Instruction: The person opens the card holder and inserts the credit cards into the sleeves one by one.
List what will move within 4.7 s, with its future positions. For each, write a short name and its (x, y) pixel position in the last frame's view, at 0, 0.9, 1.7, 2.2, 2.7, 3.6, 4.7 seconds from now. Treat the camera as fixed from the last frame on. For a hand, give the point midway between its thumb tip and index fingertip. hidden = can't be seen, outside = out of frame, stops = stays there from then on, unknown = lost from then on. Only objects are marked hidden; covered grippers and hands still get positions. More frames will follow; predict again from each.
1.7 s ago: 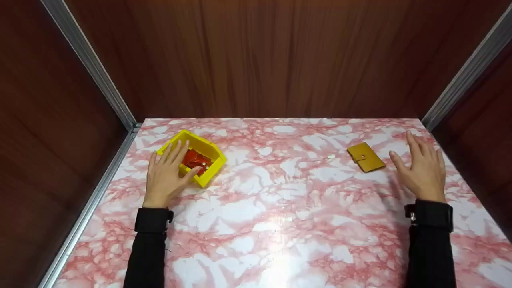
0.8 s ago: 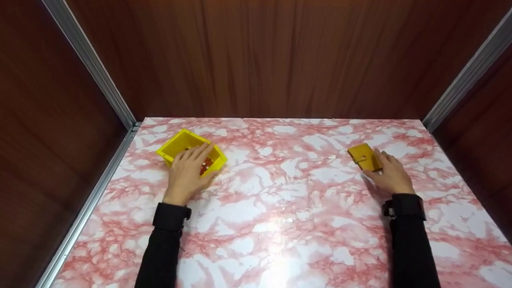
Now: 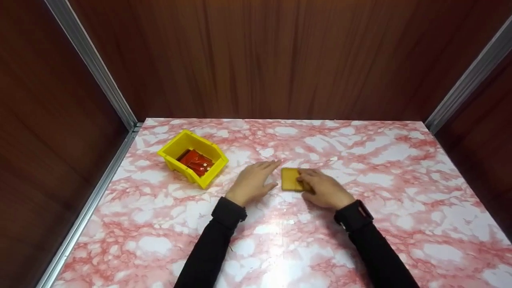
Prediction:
yellow card holder: (296, 179) (284, 194) stops
left hand: (282, 169) (289, 191) (290, 194) (290, 194) (289, 194) (290, 193) (294, 186)
right hand: (304, 183) (291, 191) (294, 192) (296, 192) (295, 191) (316, 189) (314, 192)

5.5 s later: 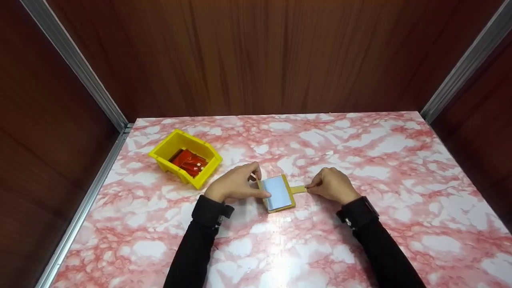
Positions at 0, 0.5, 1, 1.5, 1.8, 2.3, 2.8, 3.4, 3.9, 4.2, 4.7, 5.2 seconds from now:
left hand: (268, 186) (259, 189) (260, 190) (259, 190) (258, 190) (258, 189) (262, 180) (229, 152) (202, 154) (199, 165) (201, 166) (199, 161)
right hand: (311, 188) (315, 188) (319, 187) (320, 187) (321, 187) (320, 187) (315, 181) (314, 176) (315, 174) stops

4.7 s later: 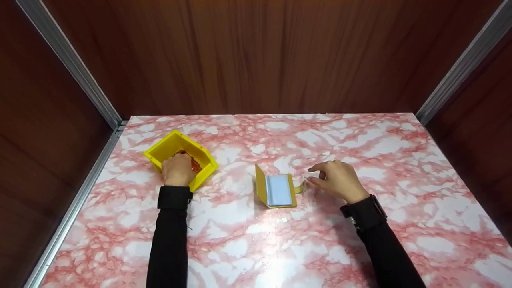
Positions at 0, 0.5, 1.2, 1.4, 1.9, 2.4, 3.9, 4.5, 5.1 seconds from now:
yellow card holder: (275, 190) (275, 190) (275, 190) (275, 190) (275, 190) (275, 190) (266, 191) stops
red VIP credit card: hidden hidden hidden hidden hidden (190, 148) (210, 144) (229, 150) (255, 169)
left hand: (196, 165) (194, 160) (193, 160) (194, 163) (194, 159) (191, 145) (210, 135) (231, 141) (258, 160)
right hand: (312, 173) (312, 172) (314, 172) (313, 172) (311, 172) (299, 178) (269, 199) stops

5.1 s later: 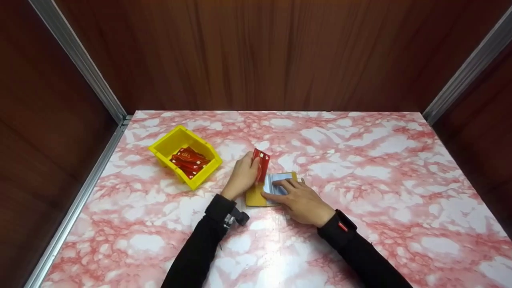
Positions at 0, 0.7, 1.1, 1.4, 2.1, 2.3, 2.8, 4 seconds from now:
red VIP credit card: (260, 166) (263, 176) (264, 183) (266, 185) (265, 189) (266, 190) (269, 186) (277, 188)
left hand: (263, 157) (266, 168) (265, 175) (267, 178) (268, 179) (269, 179) (272, 176) (274, 181)
right hand: (275, 198) (291, 184) stops

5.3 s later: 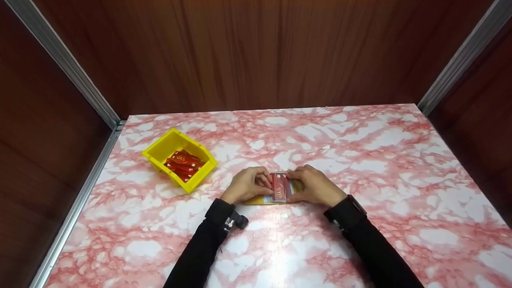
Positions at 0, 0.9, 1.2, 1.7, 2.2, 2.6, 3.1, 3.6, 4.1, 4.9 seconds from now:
red VIP credit card: (279, 187) (281, 186) (282, 186) (282, 186) (281, 185) (281, 185) (280, 185) (276, 183) (273, 182) (269, 182)
left hand: (276, 185) (273, 183) (274, 183) (274, 183) (271, 186) (270, 184) (269, 183) (263, 181) stops
right hand: (290, 185) (288, 183) (288, 184) (286, 184) (285, 182) (284, 181) (284, 179) (281, 176) stops

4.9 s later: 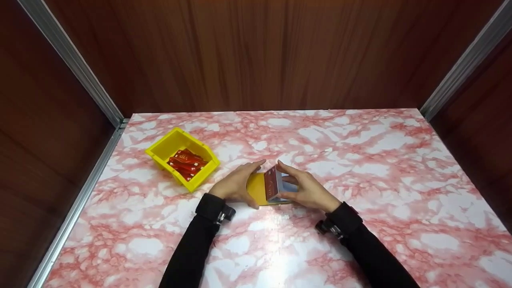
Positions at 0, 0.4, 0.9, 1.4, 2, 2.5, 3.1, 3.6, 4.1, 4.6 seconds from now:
red VIP credit card: (271, 183) (269, 183) (261, 186) stops
left hand: (267, 181) (267, 180) (269, 176) (266, 184) (266, 184) (256, 163) (200, 157) (199, 163) (204, 163) (199, 152)
right hand: (281, 176) (278, 177) (277, 179) (288, 180) (294, 184) (294, 185) (294, 182) stops

